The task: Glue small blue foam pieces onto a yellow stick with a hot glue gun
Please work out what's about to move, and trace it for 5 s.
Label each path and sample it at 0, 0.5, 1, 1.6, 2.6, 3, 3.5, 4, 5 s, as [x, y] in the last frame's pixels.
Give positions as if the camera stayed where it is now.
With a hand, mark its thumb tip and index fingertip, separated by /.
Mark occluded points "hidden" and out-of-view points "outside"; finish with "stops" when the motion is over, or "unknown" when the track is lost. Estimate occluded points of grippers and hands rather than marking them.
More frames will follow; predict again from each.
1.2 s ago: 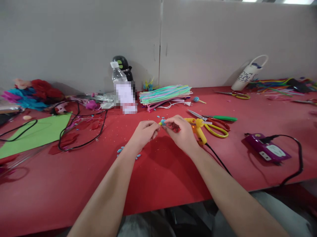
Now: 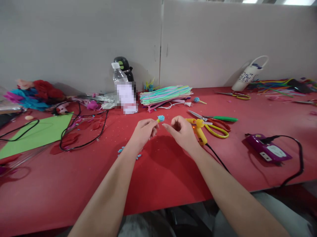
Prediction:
yellow stick with blue foam flower: [160, 119] [161, 116] [161, 120] [161, 125] [162, 127] [153, 121] [143, 117] [141, 116] [138, 114]
left hand: [158, 122]/[158, 129] [161, 120]/[160, 127] [161, 122]/[159, 128] [156, 127]/[155, 133] [159, 128]/[158, 134] [150, 124]/[149, 129] [141, 120]/[141, 125] [139, 119]/[140, 124] [136, 118]/[138, 122]
right hand: [166, 123]/[174, 129] [165, 124]/[168, 132] [162, 130]/[164, 116] [164, 130]/[162, 121] [166, 123]/[165, 127] [166, 126]/[170, 136] [140, 153]/[136, 152] [135, 158]/[132, 154] [133, 145]/[128, 146]

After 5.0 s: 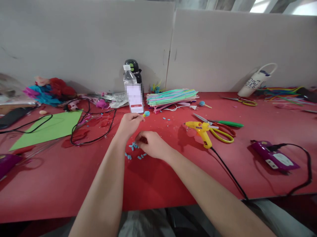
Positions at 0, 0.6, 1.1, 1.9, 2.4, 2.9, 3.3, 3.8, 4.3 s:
yellow stick with blue foam flower: [146, 114] [157, 117] [170, 118] [182, 124] [181, 123] [174, 121] [173, 123] stops
small blue foam piece: hidden hidden hidden hidden [180, 130] [175, 129] [172, 129] hidden hidden
left hand: [143, 118]/[145, 121] [155, 119]/[154, 126] [169, 121]/[168, 129] [181, 128]/[178, 135] [180, 126]/[175, 136] [173, 125]/[169, 132] stops
right hand: [139, 144]/[135, 144] [161, 133]/[160, 131] [172, 130]/[173, 129] [181, 132]/[180, 134] [183, 134]/[185, 141] [198, 134]/[207, 136] [195, 131]/[193, 132] [190, 135]/[191, 140] [190, 136]/[192, 141]

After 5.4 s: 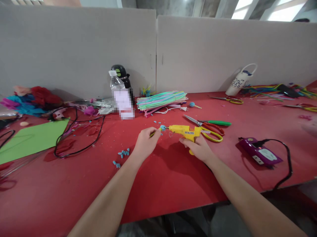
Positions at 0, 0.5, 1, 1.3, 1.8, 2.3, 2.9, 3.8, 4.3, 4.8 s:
yellow stick with blue foam flower: [161, 128] [166, 126] [168, 125] [173, 127] [172, 126] [170, 125] [173, 128] [176, 131] [176, 131] [174, 128]
small blue foam piece: hidden [165, 133] [168, 133] [172, 135] [171, 134] [173, 135] [172, 137] hidden hidden [173, 137]
left hand: [161, 131]/[158, 139] [164, 129]/[161, 138] [166, 129]/[162, 140] [170, 131]/[167, 141] [169, 131]/[166, 141] [168, 129]/[169, 137] [171, 132]/[168, 143] [174, 134]/[172, 146] [173, 134]/[172, 145] [172, 132]/[169, 143]
right hand: [180, 139]/[184, 143] [184, 136]/[190, 138] [183, 142]/[183, 140] [172, 137]/[171, 137] [178, 136]/[176, 138] [176, 136]/[174, 137] [174, 138]/[174, 137] [174, 143]/[172, 142] [175, 141]/[175, 141] [176, 140]/[175, 138]

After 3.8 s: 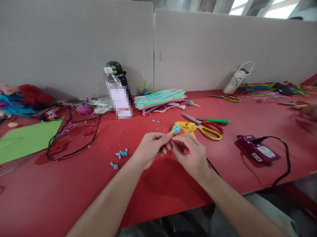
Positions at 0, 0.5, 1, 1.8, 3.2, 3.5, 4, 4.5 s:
yellow stick with blue foam flower: [175, 130] [175, 131] [173, 127] [175, 130] [174, 132] [174, 132] [171, 135] [170, 140]
left hand: [174, 133]/[171, 146] [173, 133]/[172, 145] [171, 131]/[169, 143] [173, 133]/[170, 144] [172, 137]/[169, 147] [172, 137]/[168, 147] [168, 137]/[164, 147] [168, 142]/[164, 150]
right hand: [174, 143]/[171, 141] [175, 140]/[174, 141] [176, 139]/[175, 138] [175, 140]/[174, 141] [180, 136]/[179, 137] [180, 135]/[180, 137] [177, 142]/[176, 131] [174, 143]/[173, 139]

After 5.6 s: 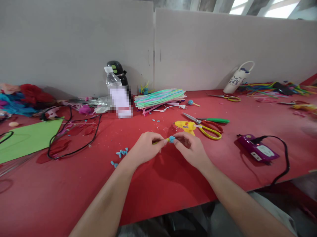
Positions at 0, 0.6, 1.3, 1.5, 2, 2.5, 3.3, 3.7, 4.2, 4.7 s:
left hand: [168, 141]/[163, 151] [163, 135]/[163, 143] [166, 140]/[164, 146] [166, 140]/[165, 146] [166, 141]/[164, 147] [166, 142]/[164, 147] [160, 139]/[160, 142] [164, 142]/[164, 146] [165, 142]/[163, 149] [167, 144]/[165, 151]
right hand: [175, 141]/[173, 139] [177, 140]/[180, 149] [176, 148]/[175, 138] [177, 146]/[175, 140] [176, 145]/[172, 143] [174, 146]/[171, 146] [176, 141]/[172, 139] [172, 146]/[171, 143] stops

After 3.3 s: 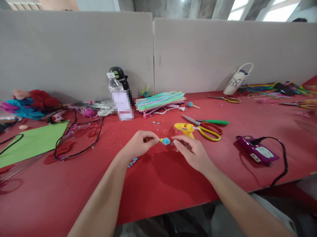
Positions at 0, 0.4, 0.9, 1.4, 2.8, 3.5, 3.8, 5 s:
yellow stick with blue foam flower: [164, 141] [168, 144] [168, 144] [168, 145] [137, 120] [143, 118] stops
left hand: [160, 140]/[159, 144] [163, 144]/[163, 147] [164, 144]/[162, 150] [166, 146]/[164, 152] [137, 125]/[137, 125] [139, 120]/[139, 118] [155, 147]/[163, 142] [168, 174]/[189, 153]
right hand: [175, 143]/[171, 140] [170, 147]/[170, 144] [171, 147]/[170, 144] [172, 147]/[171, 145] [169, 151]/[177, 159] [168, 152]/[175, 160] [170, 157]/[165, 137] [186, 142]/[177, 141]

